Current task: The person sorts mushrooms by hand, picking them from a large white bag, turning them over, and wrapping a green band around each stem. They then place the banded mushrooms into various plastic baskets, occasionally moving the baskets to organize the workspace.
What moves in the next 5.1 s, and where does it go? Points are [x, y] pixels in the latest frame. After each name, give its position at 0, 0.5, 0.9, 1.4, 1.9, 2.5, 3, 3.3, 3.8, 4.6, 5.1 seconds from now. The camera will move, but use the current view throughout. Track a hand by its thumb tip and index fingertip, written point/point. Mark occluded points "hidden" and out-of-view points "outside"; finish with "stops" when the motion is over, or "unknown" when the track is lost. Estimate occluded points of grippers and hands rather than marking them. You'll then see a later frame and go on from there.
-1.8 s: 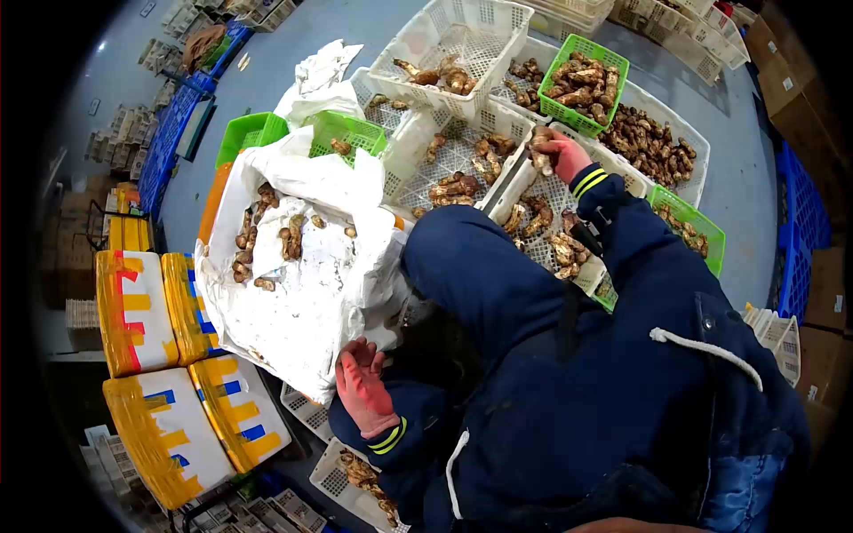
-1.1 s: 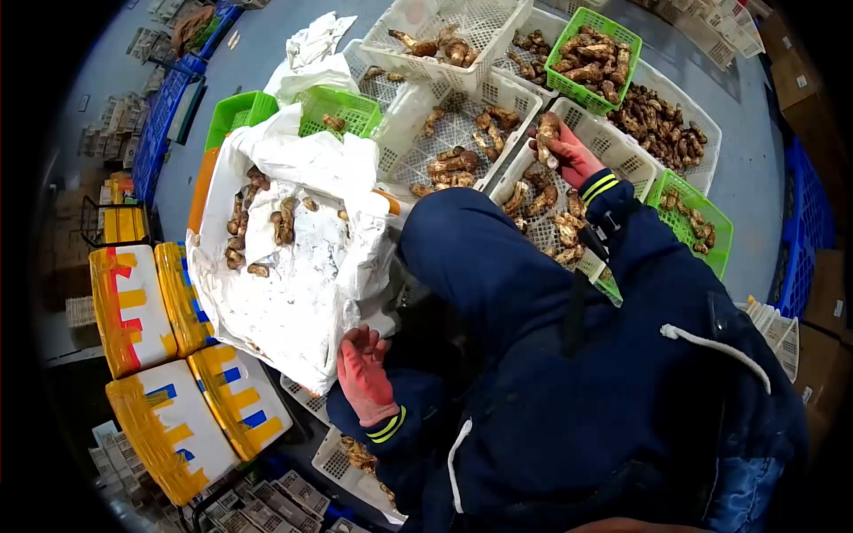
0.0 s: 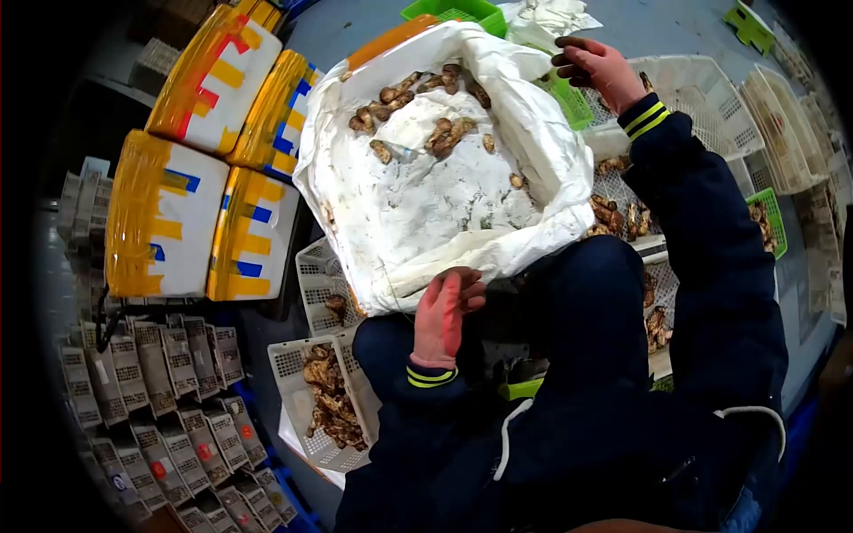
large long mushroom with round brown cap: [450, 137] [453, 139] [427, 163] [404, 281] [405, 292] [420, 279] [531, 228] [524, 236] [485, 253] [506, 269] [508, 260]
left hand: [453, 273]/[465, 268] [374, 282]/[388, 270] [396, 265]/[410, 252] [408, 281]/[419, 268] [414, 298]/[414, 269] [449, 296]/[447, 259] [446, 297]/[463, 280] [479, 298]/[493, 283] [479, 294]/[457, 272] [493, 307]/[461, 282] [476, 305]/[472, 287]
right hand: [570, 45]/[555, 39] [467, 126]/[460, 110] [453, 156]/[449, 159] [486, 256]/[472, 248] [453, 302]/[436, 273] [442, 294]/[418, 252] [541, 229]/[510, 197] [533, 241]/[500, 205] [496, 282]/[473, 220] [514, 301]/[482, 227] [514, 285]/[491, 223]

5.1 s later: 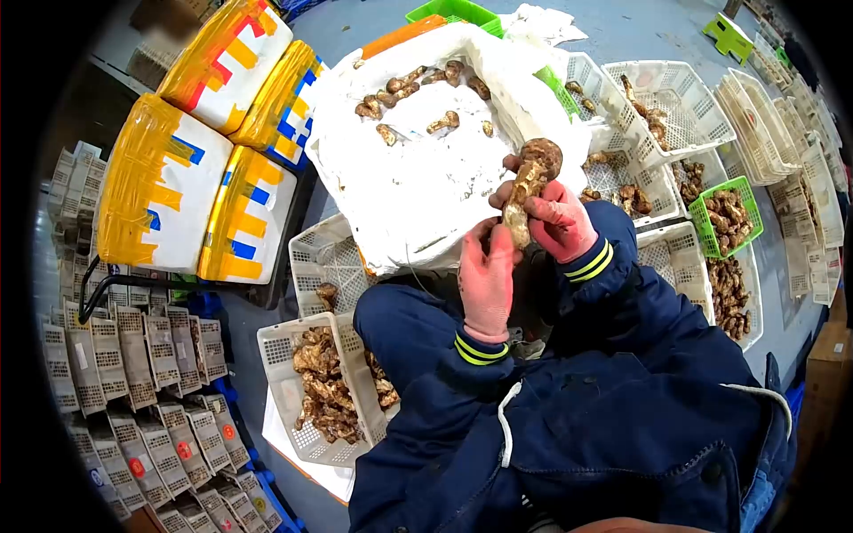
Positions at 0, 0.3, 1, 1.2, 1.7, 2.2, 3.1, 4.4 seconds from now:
large long mushroom with round brown cap: [528, 189] [511, 193] [524, 195] [515, 198] [532, 171] [557, 169] [575, 161] [542, 167]
left hand: [500, 230]/[494, 220] [495, 234]/[515, 226] [503, 227]/[501, 217] [503, 233]/[492, 211] [510, 214]/[520, 199] [526, 195]/[542, 191] [571, 193]/[554, 185] [533, 196]/[538, 198]
right hand: [539, 198]/[512, 161] [527, 203]/[493, 171] [540, 214]/[522, 176] [551, 211]/[528, 172] [558, 190]/[540, 152] [579, 179]/[560, 161] [585, 173]/[562, 150] [554, 188]/[534, 159]

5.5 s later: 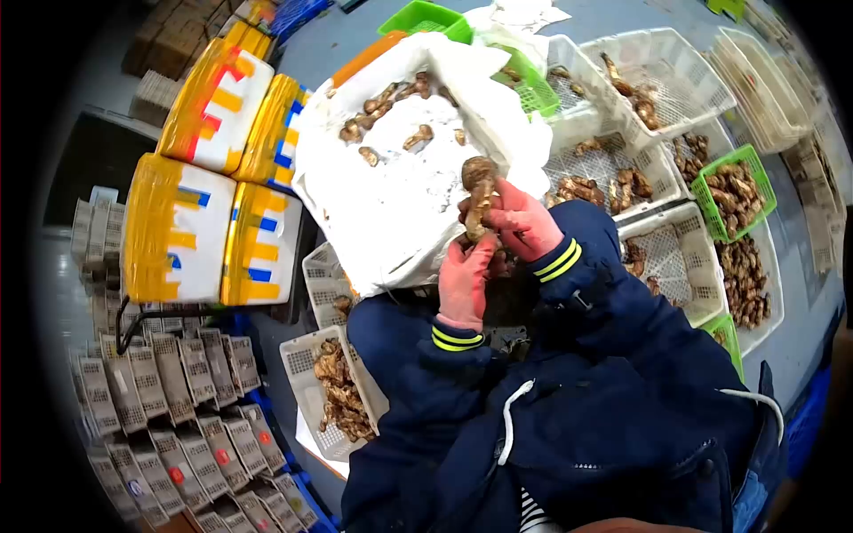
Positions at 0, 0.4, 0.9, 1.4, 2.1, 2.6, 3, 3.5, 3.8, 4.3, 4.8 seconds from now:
large long mushroom with round brown cap: [480, 196] [605, 198] [726, 371] [696, 330] [707, 377] hidden hidden hidden hidden hidden hidden
short mushroom with bulbous tan cap: [418, 137] [418, 137] [418, 137] [418, 137] [418, 137] [418, 137] [418, 137] [418, 137] [417, 141] [400, 142] [445, 218]
left hand: [485, 232]/[484, 229] [430, 242]/[458, 237] [479, 241]/[500, 240] [472, 244]/[494, 243] [480, 254]/[507, 247] [551, 275]/[581, 271] [554, 283]/[568, 279] [396, 249]/[423, 238] [349, 265]/[367, 251] [363, 245]/[383, 234] [410, 243]/[451, 234]
right hand: [491, 209]/[472, 176] [615, 216]/[595, 167] [730, 370]/[735, 360] [701, 329]/[702, 315] [707, 377]/[710, 367] [685, 524]/[667, 532] [695, 494]/[697, 502] [727, 139]/[725, 121] [416, 130]/[410, 120] [376, 125]/[377, 134] [426, 212]/[414, 190]

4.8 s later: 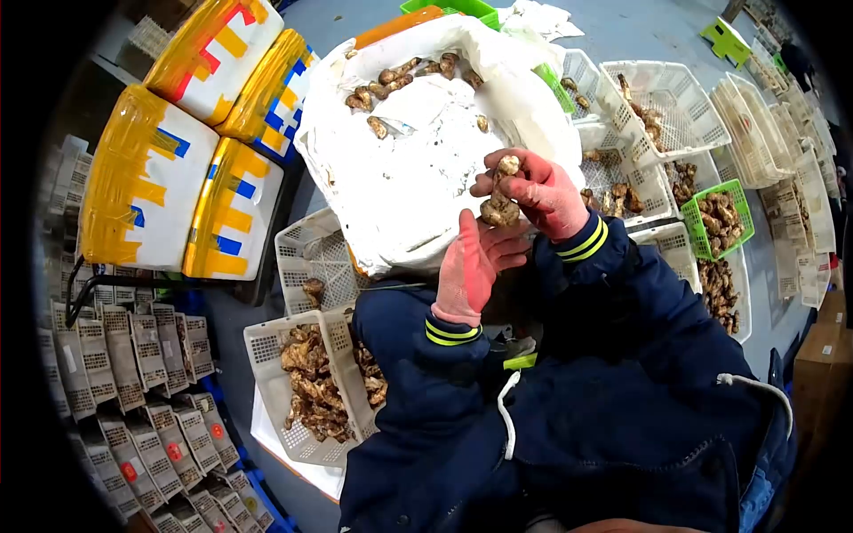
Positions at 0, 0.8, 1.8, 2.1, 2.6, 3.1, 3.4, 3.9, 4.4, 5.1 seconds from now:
short mushroom with bulbous tan cap: [503, 195] [628, 147] [596, 149] [517, 196] [471, 216] [475, 230] [476, 232] [472, 231] [476, 237] [481, 238]
left hand: [468, 214]/[506, 212] [433, 213]/[455, 206] [477, 215]/[497, 217] [502, 216]/[525, 210] [431, 231]/[431, 217] [454, 223]/[464, 213] [458, 225]/[468, 216] [465, 227]/[459, 218] [451, 226]/[463, 216] [450, 224]/[470, 219]
right hand: [513, 179]/[487, 156] [631, 137]/[626, 125] [608, 143]/[594, 115] [532, 218]/[501, 165] [487, 241]/[484, 231] [486, 237]/[473, 247] [487, 232]/[476, 254] [485, 246]/[484, 251] [493, 235]/[473, 249] [495, 238]/[478, 247]

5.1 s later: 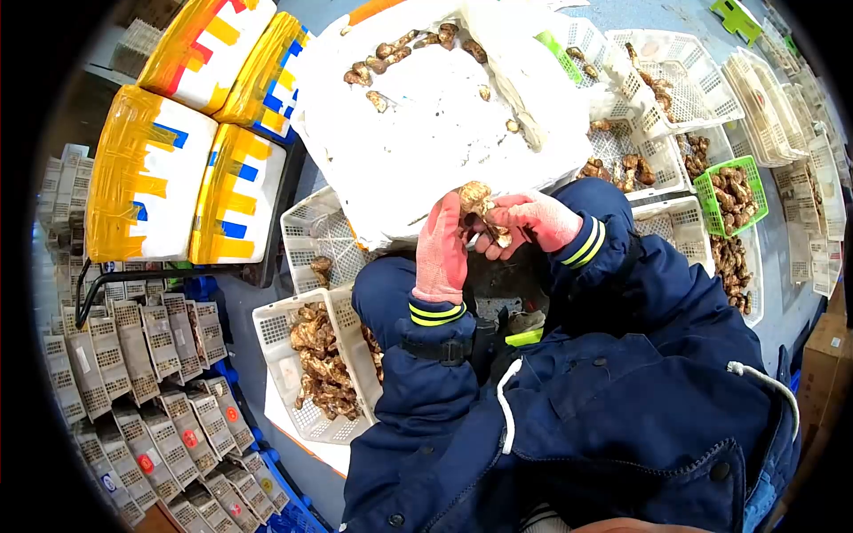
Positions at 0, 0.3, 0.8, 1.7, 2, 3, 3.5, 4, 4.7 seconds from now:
short mushroom with bulbous tan cap: [482, 209] [481, 211] [610, 123] hidden hidden hidden hidden hidden hidden
slender brown mushroom: [475, 51] [475, 51] [475, 51] [460, 45] [459, 47] [482, 175] [671, 155] hidden hidden
small mottled mushroom: [428, 40] [428, 40] [428, 40] [428, 40] [428, 40] [428, 40] hidden hidden [411, 50]
left hand: [448, 196]/[469, 190] [448, 198]/[469, 190] [442, 202]/[457, 191] [371, 194]/[391, 180] [390, 188]/[403, 174] [443, 193]/[492, 197] [471, 183]/[496, 190] [473, 176]/[498, 182] [394, 198]/[412, 191]
right hand: [494, 210]/[478, 219] [490, 222]/[475, 223] [611, 128]/[598, 126] [464, 43]/[473, 41] [460, 50]/[471, 41] [509, 177]/[471, 135] [681, 152]/[671, 133] [719, 119]/[710, 115] [418, 47]/[419, 38]

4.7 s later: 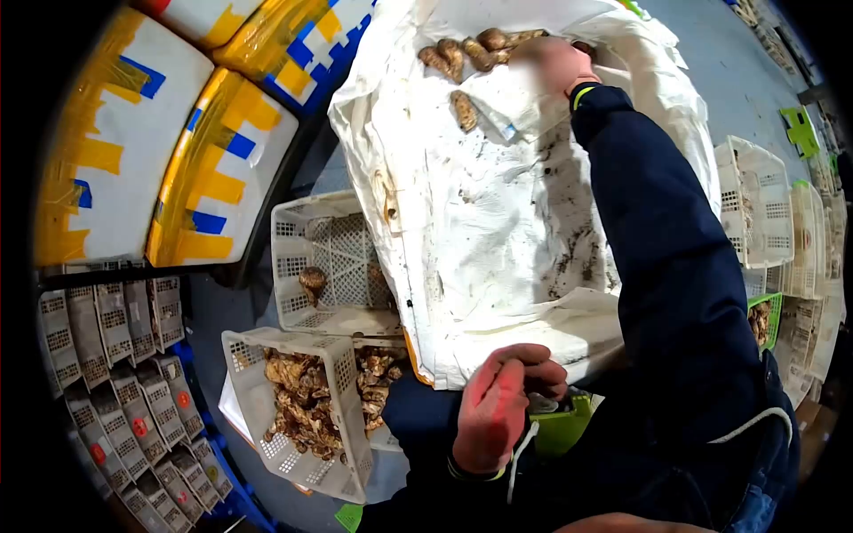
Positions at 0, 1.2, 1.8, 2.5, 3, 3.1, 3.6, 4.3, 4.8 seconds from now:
small mottled mushroom: [529, 56] [625, 499] [685, 467] [672, 445] [679, 441] [674, 440] [669, 438] [642, 436] [641, 455]
left hand: [512, 361]/[536, 350] [635, 474]/[627, 445] [626, 455]/[623, 434] [620, 437]/[620, 408] [638, 442]/[630, 415] [631, 432]/[621, 412] [639, 429]/[635, 391] [630, 435]/[633, 398] [633, 442]/[628, 411]
right hand: [540, 56]/[543, 44] [679, 485]/[686, 435] [692, 455]/[697, 380] [672, 464]/[686, 381] [681, 450]/[684, 380] [681, 455]/[686, 376] [663, 445]/[685, 381] [690, 400]/[686, 381] [685, 417]/[675, 392]

